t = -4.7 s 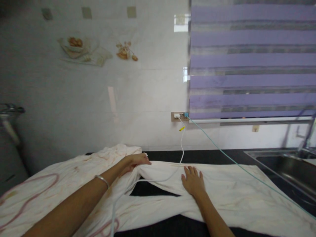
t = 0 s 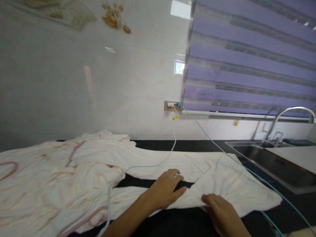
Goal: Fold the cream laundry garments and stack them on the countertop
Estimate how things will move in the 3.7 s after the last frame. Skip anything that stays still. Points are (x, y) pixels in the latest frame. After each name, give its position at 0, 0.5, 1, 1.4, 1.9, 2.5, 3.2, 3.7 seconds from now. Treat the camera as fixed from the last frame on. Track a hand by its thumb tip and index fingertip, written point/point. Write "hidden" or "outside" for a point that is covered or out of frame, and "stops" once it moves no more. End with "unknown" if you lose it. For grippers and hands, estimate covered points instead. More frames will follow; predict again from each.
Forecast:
cream trousers: (194, 180) (195, 179) (193, 182) (192, 182) (189, 182) (186, 182) (183, 184) (180, 184)
left hand: (186, 192)/(185, 184) (183, 197)/(188, 186) (185, 186)/(173, 195) (178, 165)/(173, 177) (181, 174)/(174, 181) (177, 172)/(169, 172) (167, 167)/(164, 160) (158, 178)/(155, 179)
right hand: (210, 208)/(200, 202) (205, 183)/(205, 194) (205, 170)/(204, 170) stops

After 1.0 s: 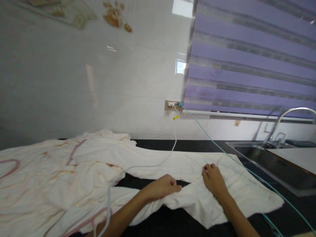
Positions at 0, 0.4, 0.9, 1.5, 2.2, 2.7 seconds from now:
cream trousers: (193, 182) (191, 182) (189, 182) (186, 182) (183, 184) (180, 183)
left hand: (185, 186)/(172, 195) (178, 165)/(173, 176) (181, 174)/(174, 181) (176, 172)/(169, 171) (167, 166)/(163, 159) (157, 177)/(155, 178)

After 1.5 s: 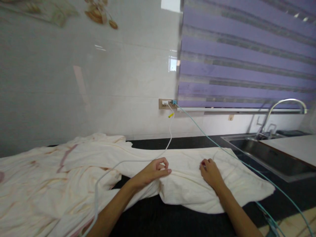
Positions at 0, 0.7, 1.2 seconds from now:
left hand: (172, 171)/(165, 171) (162, 166)/(159, 159) (153, 178)/(151, 179)

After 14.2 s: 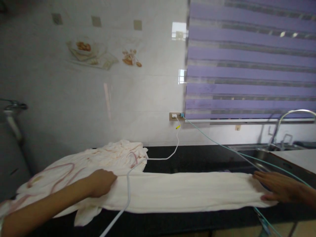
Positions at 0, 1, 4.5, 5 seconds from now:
left hand: (115, 183)/(115, 185) (181, 189)/(180, 179) (113, 178)/(111, 167) (113, 177)/(111, 167)
right hand: (265, 195)/(255, 179) (182, 190)/(182, 180) unknown

